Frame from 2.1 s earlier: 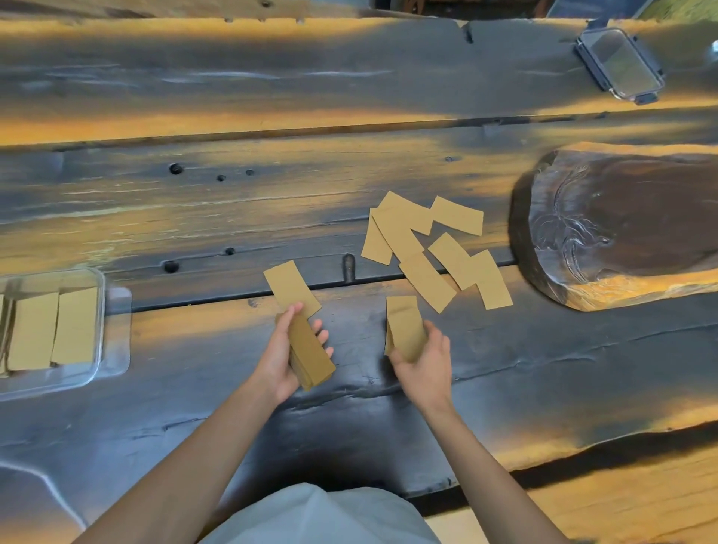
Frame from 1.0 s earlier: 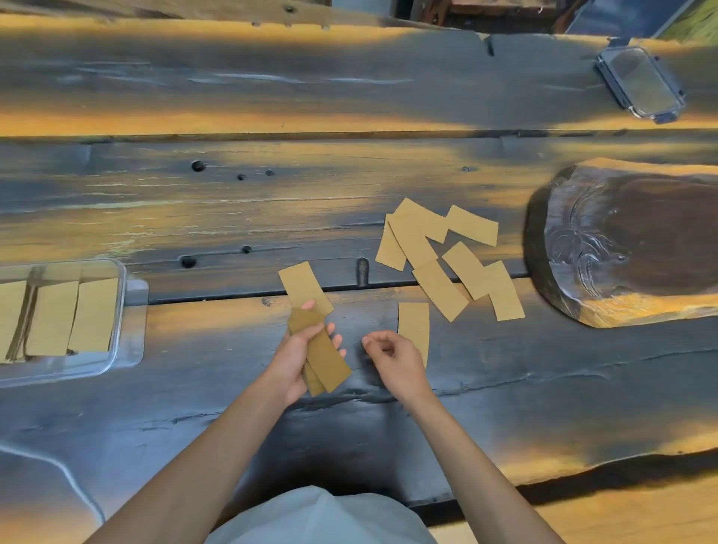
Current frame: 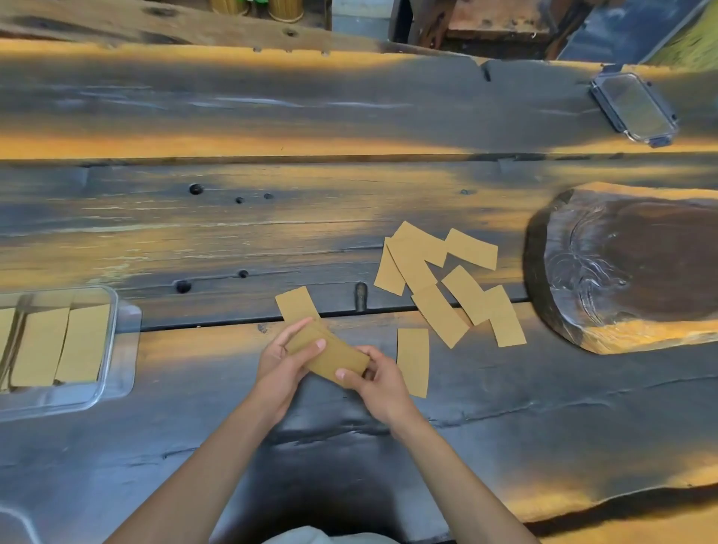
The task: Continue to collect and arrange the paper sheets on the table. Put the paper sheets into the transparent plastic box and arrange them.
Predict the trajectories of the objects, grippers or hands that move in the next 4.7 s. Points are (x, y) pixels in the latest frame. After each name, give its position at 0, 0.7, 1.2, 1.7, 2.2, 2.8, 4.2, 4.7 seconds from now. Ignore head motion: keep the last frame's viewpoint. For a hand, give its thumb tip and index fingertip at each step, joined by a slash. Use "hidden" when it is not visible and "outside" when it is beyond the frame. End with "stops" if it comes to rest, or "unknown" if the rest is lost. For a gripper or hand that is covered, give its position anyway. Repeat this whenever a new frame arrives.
stack of brown paper sheets: (328, 353) (351, 345) (361, 342) (362, 330) (363, 327) (269, 351) (29, 342) (30, 340)
left hand: (324, 348)/(315, 323) (330, 326)/(334, 329) (327, 333)/(337, 313) (336, 305)/(342, 300) (346, 303)/(353, 310) (274, 369)/(278, 371) (5, 376)/outside outside
right hand: (338, 373)/(346, 359) (374, 330)/(366, 335) (385, 323)/(370, 335) (386, 310)/(371, 328) (384, 304)/(369, 328) (260, 311)/(287, 347) (41, 339)/(41, 340) (42, 334)/(61, 329)

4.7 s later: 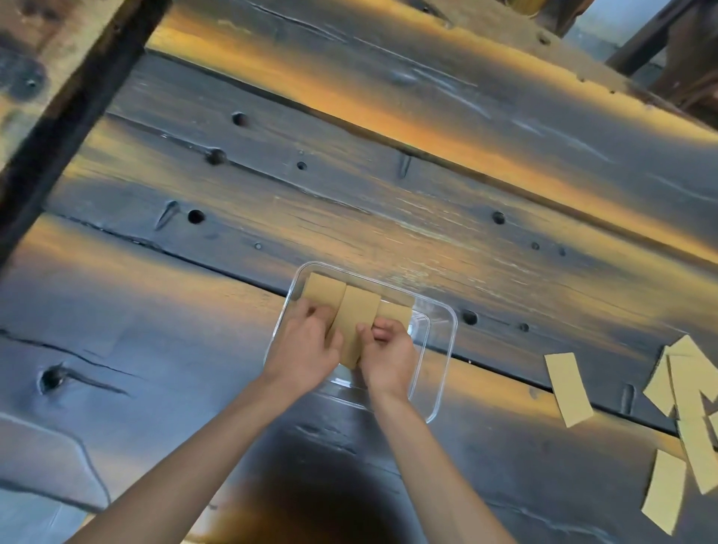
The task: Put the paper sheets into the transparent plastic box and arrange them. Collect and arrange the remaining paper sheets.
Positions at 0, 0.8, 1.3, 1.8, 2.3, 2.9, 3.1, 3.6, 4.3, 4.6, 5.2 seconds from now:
stack of brown paper sheets: (355, 325) (391, 337) (390, 340) (386, 337) stops
brown paper sheet: (569, 389) (569, 389) (569, 389) (569, 389) (569, 389) (569, 389) (569, 389) (569, 389) (577, 387) (576, 376) (618, 371)
brown paper sheet: (660, 385) (660, 385) (660, 385) (660, 385) (660, 385) (660, 385) (660, 385) (660, 385) (660, 385) (662, 358) (666, 358)
brown paper sheet: (688, 388) (688, 388) (688, 388) (688, 388) (688, 388) (688, 388) (688, 388) (688, 388) (682, 378) (652, 374) (660, 379)
left hand: (338, 333)/(330, 327) (347, 337)/(340, 301) (349, 345)/(350, 314) (348, 344)/(351, 311) (348, 348)/(352, 307) (402, 353)/(393, 309) (474, 373)/(463, 314) (585, 403)/(575, 345) (602, 408)/(572, 340) (598, 392)/(580, 359) (645, 355)/(630, 351)
right hand: (362, 322)/(372, 321) (414, 344)/(420, 332) (412, 352)/(421, 329) (359, 379)/(403, 319) (364, 369)/(397, 312) (422, 371)/(452, 330) (490, 390)/(526, 352) (635, 430)/(670, 399) (669, 383)/outside (650, 379)/(692, 365) (658, 380)/(699, 366)

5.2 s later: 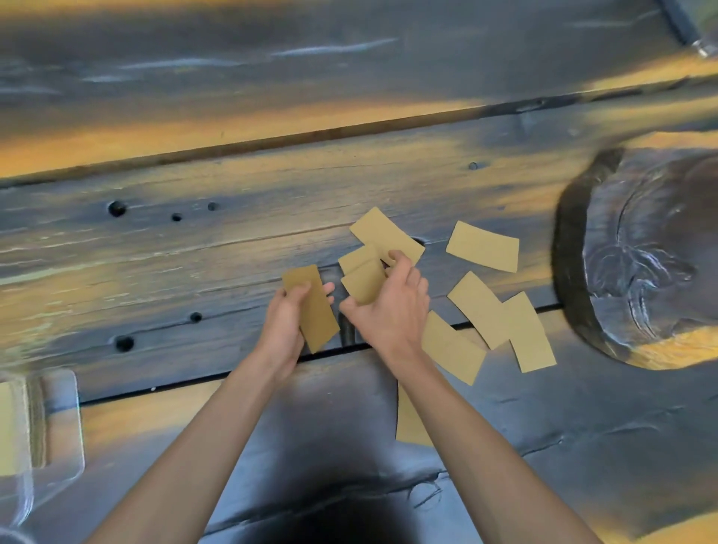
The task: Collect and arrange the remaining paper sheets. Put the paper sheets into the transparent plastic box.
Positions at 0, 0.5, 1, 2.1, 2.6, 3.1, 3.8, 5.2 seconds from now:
brown paper sheet: (311, 308) (241, 350) (171, 479) outside outside outside (215, 446) (140, 487)
brown paper sheet: (370, 287) (267, 351) (184, 453) hidden hidden hidden hidden hidden
left hand: (311, 282)/(317, 278) (241, 333)/(262, 310) (142, 428)/(115, 437) outside outside outside (189, 478)/(184, 458) (113, 517)/(119, 491)
right hand: (344, 299)/(392, 255) (267, 377)/(295, 325) (214, 455)/(224, 413) outside outside outside (242, 447)/(237, 428) (120, 459)/(141, 485)

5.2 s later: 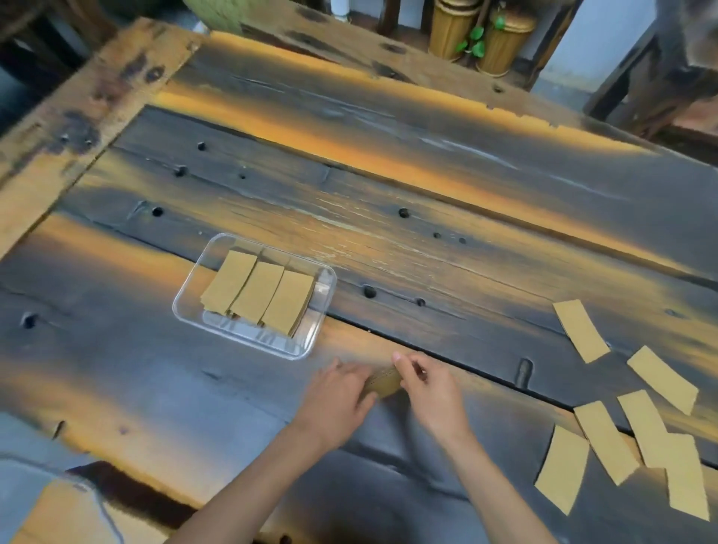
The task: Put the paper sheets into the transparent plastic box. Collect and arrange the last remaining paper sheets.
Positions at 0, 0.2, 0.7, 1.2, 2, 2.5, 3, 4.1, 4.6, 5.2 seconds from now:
brown paper sheet: (383, 382) (331, 353) (261, 292) (262, 289) (257, 287) (254, 288) (254, 288) hidden hidden hidden
brown paper sheet: (581, 331) (581, 331) (581, 331) (581, 331) (581, 331) (581, 331) (581, 331) (587, 339) (555, 356) hidden
brown paper sheet: (562, 469) (562, 469) (562, 469) (562, 469) (562, 469) (562, 469) (562, 469) (604, 428) (586, 420) hidden
brown paper sheet: (607, 442) (607, 442) (607, 442) (607, 442) (607, 442) (607, 442) (607, 442) (589, 423) (582, 419) (524, 418)
left hand: (375, 387)/(375, 375) (316, 357)/(316, 354) (238, 293)/(239, 294) (232, 308)/(238, 286) (228, 301)/(233, 285) (301, 304)/(307, 287) (423, 369)/(419, 350) (575, 341)/(621, 320) (553, 355)/(555, 354) (555, 391)/(549, 418)
right hand: (395, 355)/(395, 379) (337, 323)/(335, 327) (265, 293)/(269, 293) (269, 286)/(275, 287) (271, 279)/(277, 279) (350, 311)/(345, 308) (513, 410)/(518, 403) (594, 448)/(631, 424) (597, 452)/(610, 416) (568, 425)/(552, 374)

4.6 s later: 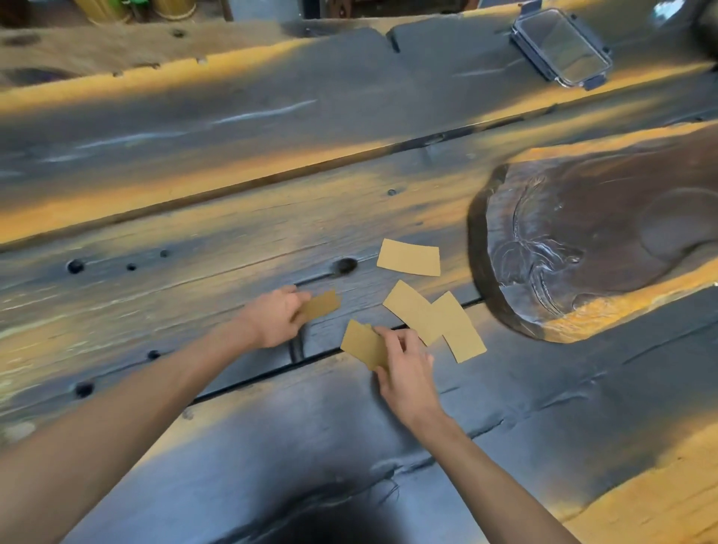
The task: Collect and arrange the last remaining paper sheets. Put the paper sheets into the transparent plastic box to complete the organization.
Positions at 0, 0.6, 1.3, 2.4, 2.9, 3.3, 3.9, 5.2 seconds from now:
brown paper sheet: (366, 345) (216, 465) outside outside (53, 537) (173, 495) (193, 491) outside
left hand: (301, 315)/(304, 312) (200, 431)/(248, 435) outside outside outside (107, 517)/(137, 522) (141, 517)/(167, 515) outside
right hand: (381, 372)/(377, 331) (241, 449)/(169, 427) outside outside (96, 503)/(73, 531) (204, 472)/(178, 490) (200, 464)/(202, 493) outside

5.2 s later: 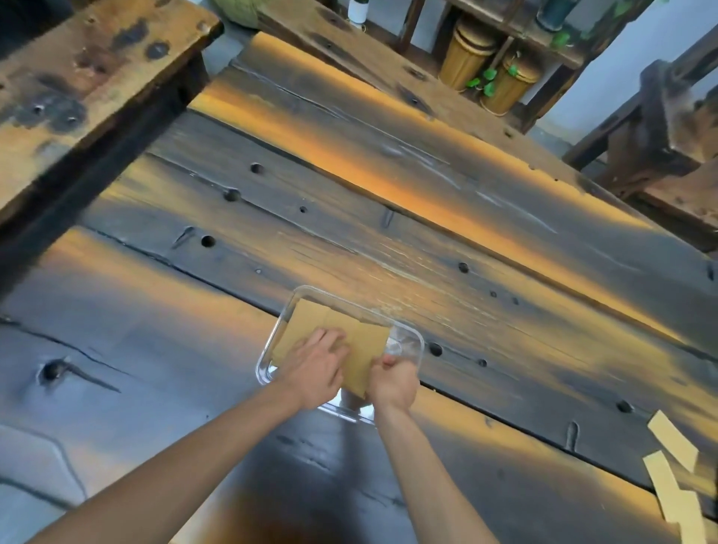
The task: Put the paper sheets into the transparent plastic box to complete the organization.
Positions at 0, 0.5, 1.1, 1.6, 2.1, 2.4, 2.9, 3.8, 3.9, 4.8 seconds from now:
brown paper sheet: (673, 440) (673, 440) (673, 440) (673, 440) (673, 440) (673, 440) (653, 428) (653, 443) (637, 441) hidden
brown paper sheet: (663, 486) (663, 486) (663, 486) (663, 486) (663, 486) (663, 486) (655, 473) (682, 464) (655, 464) (469, 469)
brown paper sheet: (691, 518) (691, 518) (691, 518) (691, 518) (689, 518) (685, 521) (649, 481) hidden hidden hidden
left hand: (340, 368)/(352, 344) (336, 373)/(348, 344) (404, 390)/(421, 359) (541, 426)/(553, 397) (647, 468)/(667, 432) (664, 461)/(702, 428) (644, 432)/(654, 411) (689, 479)/(658, 450) (661, 491)/(644, 454) (458, 471)/(464, 457)
right hand: (381, 359)/(376, 362) (382, 365)/(372, 373) (447, 369)/(442, 360) (620, 475)/(615, 461) (698, 535)/(717, 529) (692, 529)/outside (661, 491)/(676, 472) (688, 475)/(681, 458) (666, 480)/(654, 461) (502, 470)/(485, 481)

